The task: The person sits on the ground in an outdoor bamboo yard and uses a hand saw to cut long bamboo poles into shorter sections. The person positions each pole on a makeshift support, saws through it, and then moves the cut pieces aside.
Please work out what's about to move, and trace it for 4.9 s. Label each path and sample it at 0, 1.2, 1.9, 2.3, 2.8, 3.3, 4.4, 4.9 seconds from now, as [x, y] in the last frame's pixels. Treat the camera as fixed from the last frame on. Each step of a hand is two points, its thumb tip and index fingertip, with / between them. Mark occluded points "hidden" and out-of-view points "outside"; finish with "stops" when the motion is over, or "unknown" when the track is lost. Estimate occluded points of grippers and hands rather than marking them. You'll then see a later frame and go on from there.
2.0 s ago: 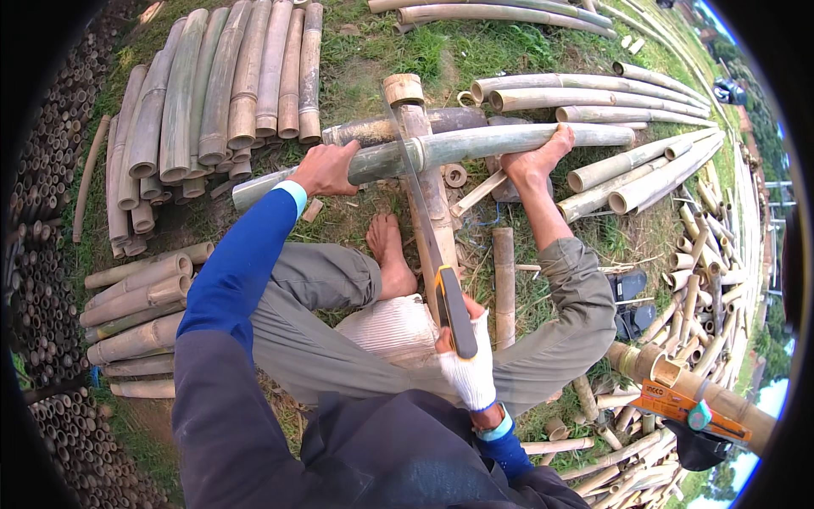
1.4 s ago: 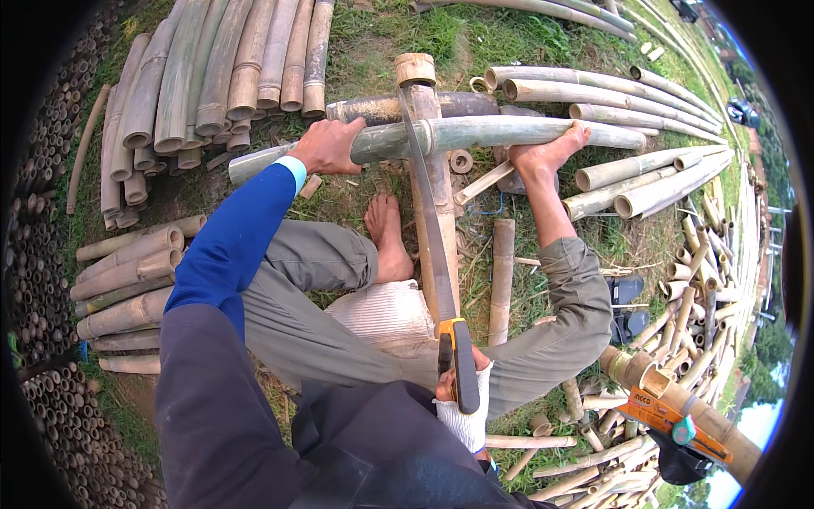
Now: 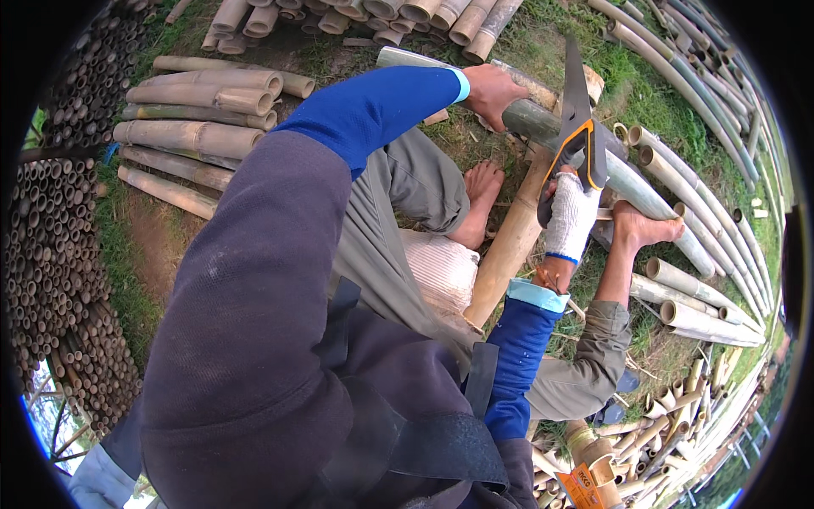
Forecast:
hand saw with yellow and black handle: [579, 117] [569, 177] [506, 281] [556, 188] [564, 125] [565, 119] [569, 123] [565, 160]
long green-grey bamboo pole: [630, 188] [638, 203] [626, 186] [634, 194] [626, 179] [630, 182] [627, 186] [636, 198]
left hand: [498, 122]/[516, 93] [510, 135]/[527, 108] [493, 130]/[510, 99] [501, 133]/[518, 104] [487, 129]/[502, 100] [490, 124]/[506, 95] [494, 130]/[510, 102] [503, 136]/[522, 107]
right hand: [546, 188]/[553, 183] [526, 238]/[556, 220] [462, 349]/[502, 328] [518, 250]/[548, 231] [525, 197]/[554, 176] [532, 179]/[560, 158] [530, 190]/[558, 169] [530, 216]/[559, 197]

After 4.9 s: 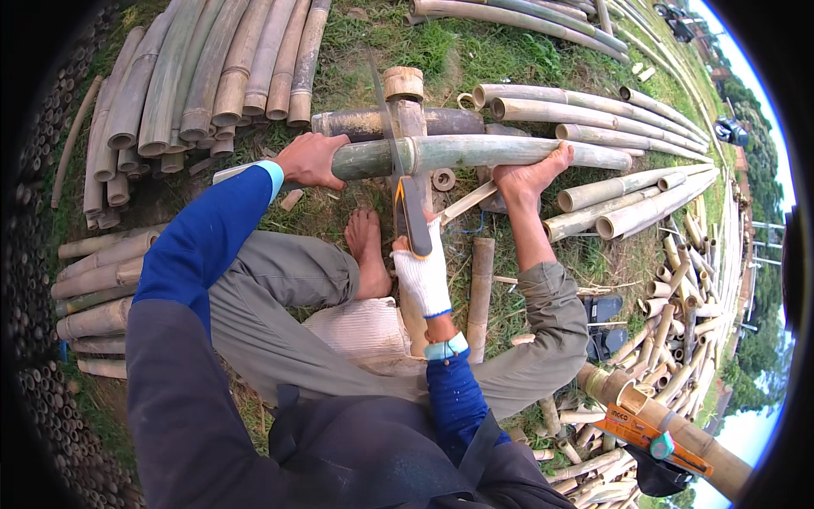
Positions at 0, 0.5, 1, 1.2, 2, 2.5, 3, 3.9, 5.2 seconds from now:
hand saw with yellow and black handle: [399, 172] [404, 213] [411, 268] [383, 154] [400, 271] [405, 280] [391, 217] [395, 179] [401, 204]
long green-grey bamboo pole: [493, 150] [488, 149] [482, 146] [478, 145] [481, 147] [482, 144] [471, 143] [487, 149] [487, 148]
short green bamboo section: [309, 165] [303, 169] [295, 173] [294, 172] [303, 176] [303, 169] [290, 178] [305, 172] [305, 171]
left hand: [341, 185]/[345, 147] [339, 191]/[342, 155] [329, 189]/[331, 152] [328, 188]/[331, 151] [323, 198]/[325, 165] [336, 185]/[338, 146] [327, 192]/[326, 154] [344, 188]/[343, 149] [343, 185]/[342, 149]
right hand: [399, 242]/[415, 208] [409, 285]/[423, 249] [415, 340]/[426, 307] [383, 223]/[398, 186] [407, 351]/[425, 313] [413, 368]/[434, 327] [402, 299]/[416, 257] [402, 257]/[414, 222] [408, 272]/[421, 238]

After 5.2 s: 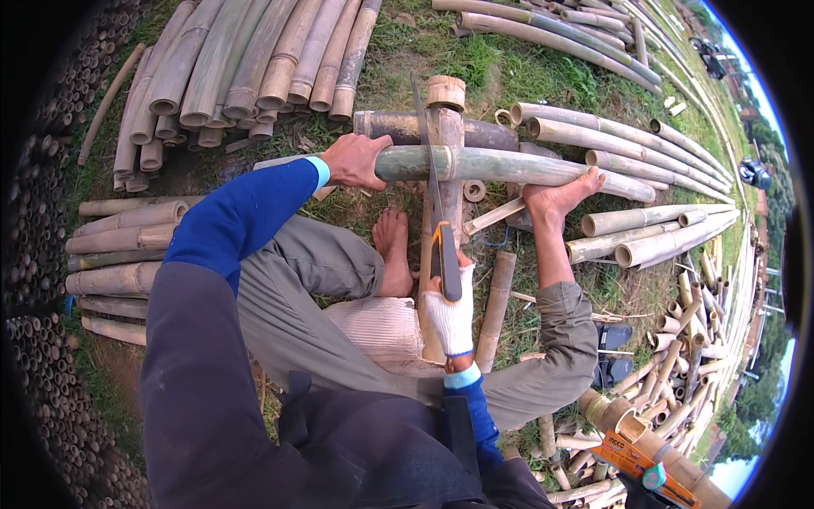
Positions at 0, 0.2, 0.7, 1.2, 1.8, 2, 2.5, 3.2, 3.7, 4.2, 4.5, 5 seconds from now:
hand saw with yellow and black handle: [436, 210] [436, 289] [440, 295] [440, 290] [438, 281] [428, 183] [424, 196] [401, 215] [411, 232] stops
long green-grey bamboo pole: [521, 168] [507, 161] [507, 163] [515, 165] [518, 170] [521, 165] [522, 166] [557, 175] stops
short green bamboo section: [346, 164] [330, 172] [336, 172] [340, 172] [345, 169] [348, 167] [363, 165] [435, 155] [402, 154] [645, 221] [725, 404] hidden
left hand: [382, 184]/[385, 149] [367, 189]/[368, 152] [370, 188]/[373, 153] [375, 189]/[377, 152] [380, 189]/[385, 152] [377, 186]/[384, 149] [374, 190]/[382, 152] [425, 185]/[450, 127] [417, 138]/[411, 102] [302, 138]/[330, 131] [269, 135]/[299, 113] [158, 138]/[176, 109]
right hand: [435, 277]/[452, 245] [436, 362]/[451, 331] [441, 363]/[457, 333] [436, 359]/[453, 327] [432, 349]/[451, 316] [420, 244]/[439, 210] [419, 265]/[436, 231] [387, 289]/[390, 263] [411, 231]/[475, 160] [628, 246]/[661, 217] [715, 377]/[734, 380] [513, 284]/[527, 272]

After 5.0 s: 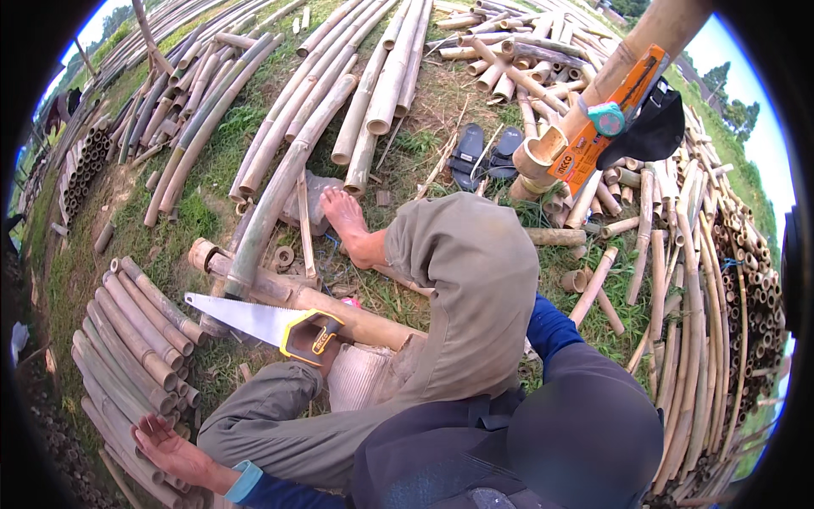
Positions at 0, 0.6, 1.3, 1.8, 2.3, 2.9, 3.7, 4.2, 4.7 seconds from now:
long green-grey bamboo pole: [282, 182] [282, 182] [252, 174] [331, 13] [301, 116] [290, 196] [258, 203] [276, 227] [271, 236]
thin split bamboo stick: [304, 223] [304, 223] [304, 223] [304, 223] [304, 223] [304, 223] [312, 242] [336, 209] [344, 170]
left hand: [140, 437]/[133, 421] [245, 310]/[222, 300] [198, 250]/[170, 239] [220, 219]/[174, 185] [253, 261]/[213, 232] [257, 293]/[233, 273] [224, 270]/[207, 250] [252, 309]/[235, 288] [244, 324]/[221, 300]
right hand: [381, 244]/[377, 226] [391, 273]/[386, 262] [295, 179]/[282, 134] [291, 63]/[325, 30] [327, 30]/[327, 34] [311, 172]/[318, 166] [323, 265]/[315, 260] [342, 251]/[333, 244] [342, 179]/[341, 180]

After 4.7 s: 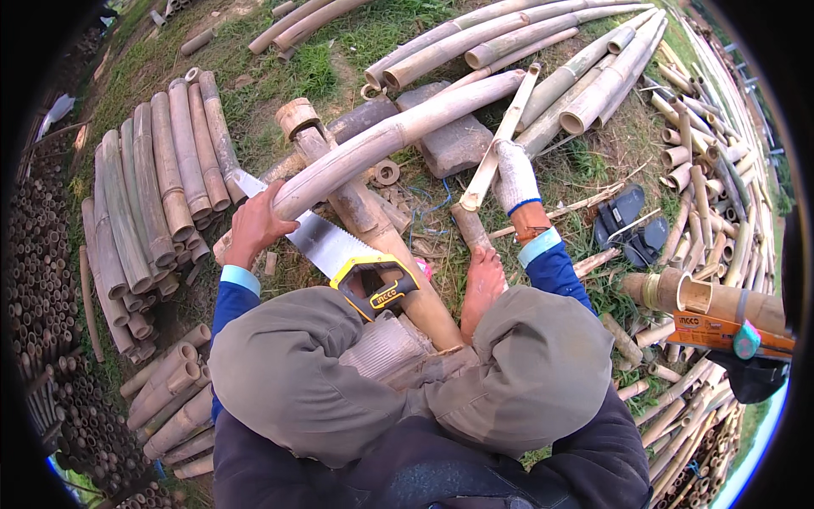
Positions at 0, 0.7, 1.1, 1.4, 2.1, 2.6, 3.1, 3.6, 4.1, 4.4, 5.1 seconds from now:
long green-grey bamboo pole: [375, 144] [357, 159] [375, 152] [370, 153] [346, 168] [332, 177] [337, 179] [342, 180] [338, 178] [348, 176] [366, 166]
thin split bamboo stick: [502, 134] [464, 144] [442, 131] [438, 133] [412, 140] [400, 136] [402, 138] [406, 137] [397, 132] [409, 109] [407, 114]
flat grey stone: [450, 137] [450, 137] [450, 137] [450, 137] [450, 137] [450, 137] [450, 137] [450, 137] [450, 137] [444, 135] [461, 112]
left hand: [291, 227]/[279, 186] [285, 237]/[275, 181] [301, 226]/[290, 181] [297, 228]/[287, 186] [270, 249]/[259, 203] [328, 207]/[317, 167] [326, 192]/[324, 173] [330, 187]/[326, 171] [327, 187]/[323, 170] [323, 201]/[318, 183] [317, 203]/[313, 185]
right hand: [492, 139]/[490, 140] [451, 147]/[454, 147] [425, 130]/[420, 126] [408, 140]/[404, 145] [373, 153]/[373, 163] [374, 154]/[368, 158] [367, 192]/[375, 195] [400, 311]/[384, 293] [390, 245]/[396, 227] [421, 185]/[411, 162] [463, 146]/[450, 126]

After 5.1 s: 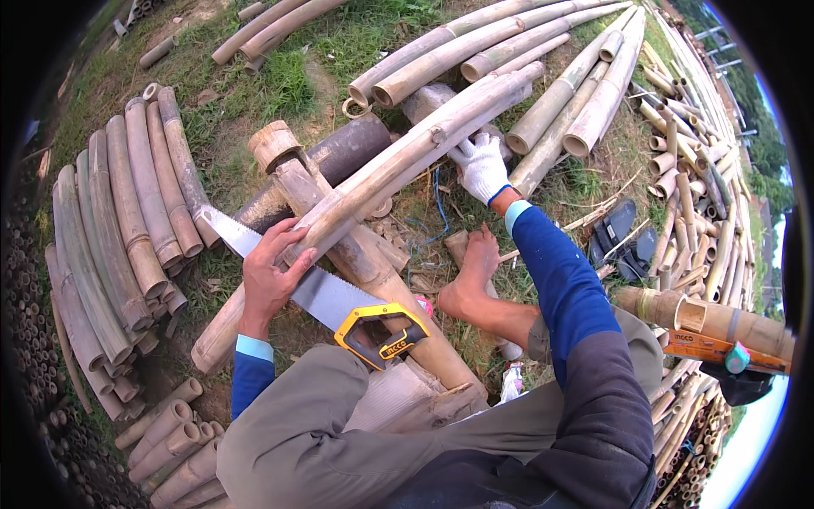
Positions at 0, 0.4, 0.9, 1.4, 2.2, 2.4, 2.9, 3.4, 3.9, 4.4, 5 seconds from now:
hand saw with yellow and black handle: [331, 299] [331, 299] [331, 299] [331, 299] [332, 300] [362, 329] [481, 454] [475, 452] [432, 452] [387, 347] [343, 321]
long green-grey bamboo pole: [362, 204] [354, 201] [357, 205] [339, 219] [314, 235] [313, 231] [318, 223] [319, 213] [325, 208] stops
thin split bamboo stick: [420, 148] [413, 149] [419, 151] [410, 157] [408, 165] [403, 162] [405, 155] [398, 145] [399, 142] [391, 153] [382, 153]
flat grey stone: [460, 131] [456, 143] [464, 137] [462, 149] stops
left hand: [309, 251]/[301, 228] [309, 252]/[302, 228] [311, 255]/[304, 230] [315, 239]/[307, 217] [319, 238]/[310, 214] [322, 236]/[313, 210] [314, 228]/[306, 202] [300, 217]/[294, 195] [300, 216]/[307, 181] [307, 214]/[314, 180] [303, 221]/[315, 183]
right hand: [459, 166]/[445, 143] [430, 176]/[423, 153] [426, 131]/[431, 115] [449, 217]/[439, 195] [392, 357]/[379, 349] [443, 385]/[426, 376] [551, 476]/[559, 465] [541, 474]/[538, 457] [493, 481]/[497, 465] [458, 396]/[457, 404] [397, 396]/[404, 385]

